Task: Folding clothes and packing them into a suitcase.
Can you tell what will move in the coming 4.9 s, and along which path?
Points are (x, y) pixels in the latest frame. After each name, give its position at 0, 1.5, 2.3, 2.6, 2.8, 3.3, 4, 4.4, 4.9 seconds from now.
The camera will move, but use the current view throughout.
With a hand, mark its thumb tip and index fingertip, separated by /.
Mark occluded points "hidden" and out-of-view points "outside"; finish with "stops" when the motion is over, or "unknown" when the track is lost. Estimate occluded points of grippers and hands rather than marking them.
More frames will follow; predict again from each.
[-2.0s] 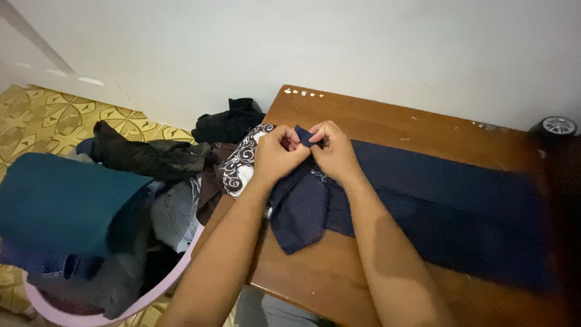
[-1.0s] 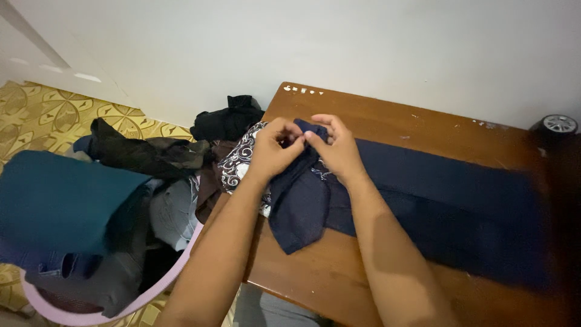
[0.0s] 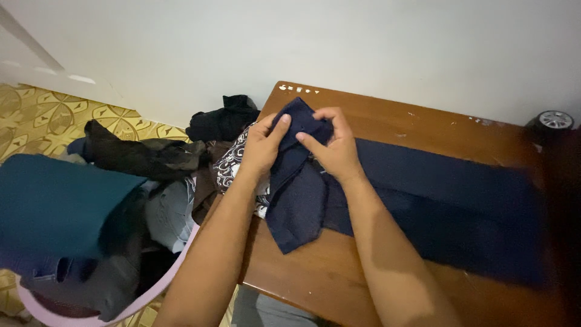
navy long-sleeved shirt with white swirl pattern: (361, 186) (349, 184) (349, 176) (345, 175) (336, 178) (323, 171) (323, 178) stops
left hand: (286, 118)/(294, 120) (298, 122)/(304, 125) (288, 165)/(286, 148) (270, 158)/(269, 141) (251, 135)/(257, 132) (238, 153)/(239, 156) (224, 31)/(233, 36) (256, 101)/(264, 88) (229, 145)/(246, 153)
right hand: (300, 137)/(315, 116) (336, 102)/(345, 91) (529, 29)/(546, 12) outside outside outside (255, 23)/(258, 14) (270, 29)/(263, 26) (292, 10)/(276, 14)

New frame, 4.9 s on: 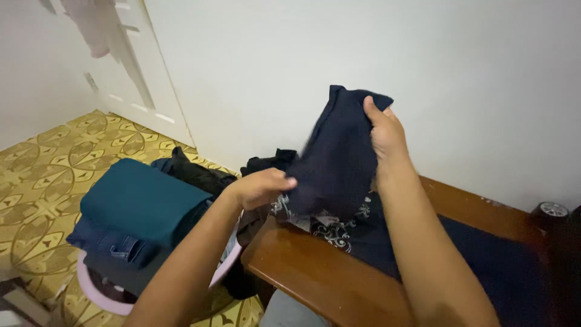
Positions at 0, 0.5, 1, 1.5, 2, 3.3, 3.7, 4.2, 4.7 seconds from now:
navy long-sleeved shirt with white swirl pattern: (363, 227) (362, 233) (364, 232) (371, 226) (376, 229) (364, 231) (364, 235) (360, 231) (364, 225)
left hand: (292, 181)/(301, 192) (264, 167)/(287, 176) (282, 180)/(287, 183) (281, 189)/(281, 200) (284, 194)/(281, 178) (326, 209)/(322, 207) (335, 218)/(332, 201) (335, 216)/(335, 194) (329, 215)/(320, 202)
right hand: (367, 96)/(352, 96) (318, 186)/(310, 191) (317, 192)/(315, 195) (311, 202)/(326, 205) (317, 200)/(333, 207) (331, 179)/(340, 175) (331, 171)/(360, 161) (345, 109)/(357, 110) (430, 187)/(431, 183)

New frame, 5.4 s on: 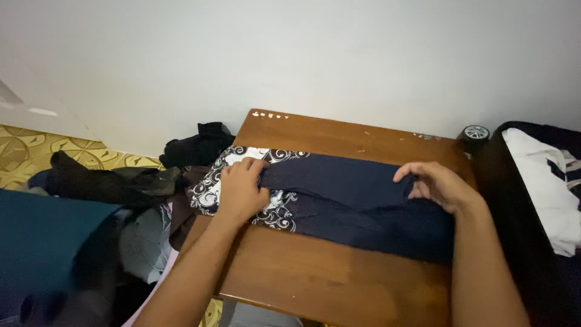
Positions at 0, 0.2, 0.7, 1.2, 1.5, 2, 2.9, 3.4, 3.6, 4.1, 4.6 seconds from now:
navy long-sleeved shirt with white swirl pattern: (318, 193) (319, 194) (321, 193) (327, 198) (323, 200) (317, 197) (339, 209) (349, 209) (347, 208) (344, 207) (352, 206)
left hand: (261, 188)/(266, 166) (251, 187)/(258, 166) (229, 190)/(242, 174) (329, 192)/(328, 165) (305, 196)/(306, 167) (269, 194)/(260, 161) (437, 199)/(429, 195) (459, 220)/(447, 193) (459, 219)/(447, 193) (472, 225)/(461, 199) (501, 230)/(467, 178)
right hand: (413, 179)/(397, 180) (400, 177)/(407, 172) (398, 195)/(401, 185) (329, 204)/(327, 179) (327, 204)/(323, 178) (346, 203)/(345, 174) (473, 198)/(494, 176) (472, 209)/(522, 188) (475, 219)/(517, 206) (476, 220)/(522, 203) (549, 229)/(501, 199)

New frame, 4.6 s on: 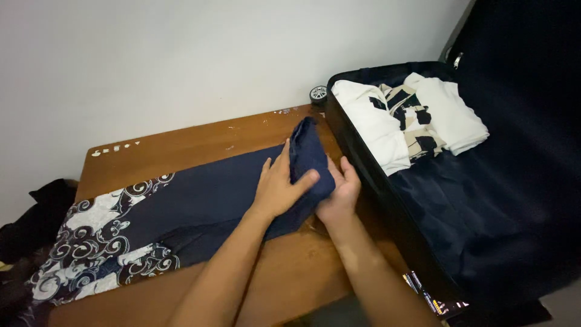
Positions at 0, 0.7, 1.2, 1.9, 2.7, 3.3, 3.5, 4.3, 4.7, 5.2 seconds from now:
navy long-sleeved shirt with white swirl pattern: (195, 209) (197, 206) (191, 208) (191, 214) (188, 214) (185, 215) (184, 215) (187, 215) (184, 216) (192, 207)
left hand: (314, 174)/(285, 141) (269, 156)/(278, 142) (301, 164)/(291, 143) (256, 166)/(253, 139) (263, 186)/(262, 176) (257, 188)/(260, 179) (258, 188)/(258, 183) (265, 190)/(258, 177) (262, 194)/(258, 182) (292, 187)/(279, 159)
right hand: (345, 158)/(314, 147) (322, 160)/(295, 141) (317, 163)/(307, 147) (284, 204)/(271, 172) (286, 211)/(283, 161) (280, 198)/(279, 180) (276, 193)/(279, 186) (274, 185)/(275, 174) (275, 171)/(286, 154) (296, 166)/(314, 137)

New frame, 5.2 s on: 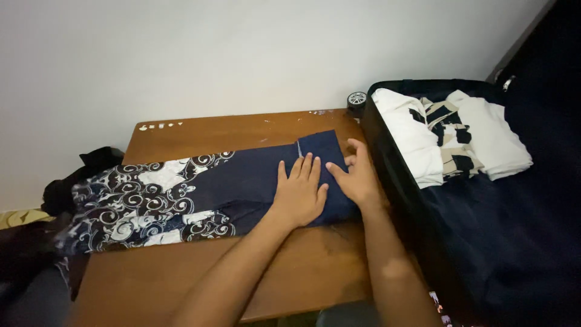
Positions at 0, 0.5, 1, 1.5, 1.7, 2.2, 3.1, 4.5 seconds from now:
navy long-sleeved shirt with white swirl pattern: (225, 193) (228, 188) (222, 184) (207, 186) (210, 186) (216, 187) (215, 185) (213, 182)
left hand: (324, 187)/(315, 157) (327, 176)/(312, 149) (312, 194)/(307, 169) (270, 180)/(273, 164) (291, 183)/(293, 159) (328, 187)/(326, 158) (321, 195)/(316, 166) (308, 185)/(294, 150)
right hand: (329, 167)/(351, 141) (338, 171)/(341, 146) (324, 159)/(324, 140) (296, 170)/(294, 150) (308, 157)/(308, 139) (342, 158)/(335, 144) (347, 159)/(339, 131) (303, 150)/(296, 135)

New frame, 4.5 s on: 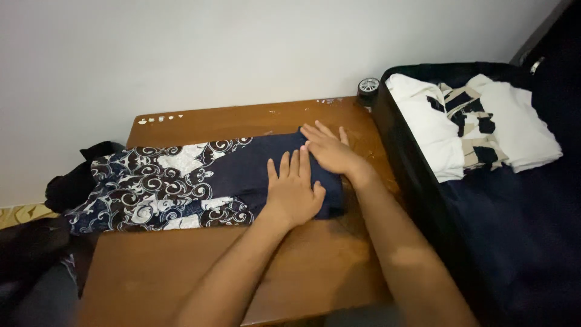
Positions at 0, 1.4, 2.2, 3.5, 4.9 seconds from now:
navy long-sleeved shirt with white swirl pattern: (218, 183) (210, 192) (208, 194) (231, 178) (220, 180)
left hand: (317, 185)/(301, 148) (296, 153)/(285, 140) (297, 158)/(293, 148) (318, 171)/(313, 151) (318, 193)/(283, 144)
right hand: (310, 146)/(303, 130) (302, 158)/(307, 131) (302, 157)/(311, 132) (335, 130)/(344, 115) (292, 159)/(312, 133)

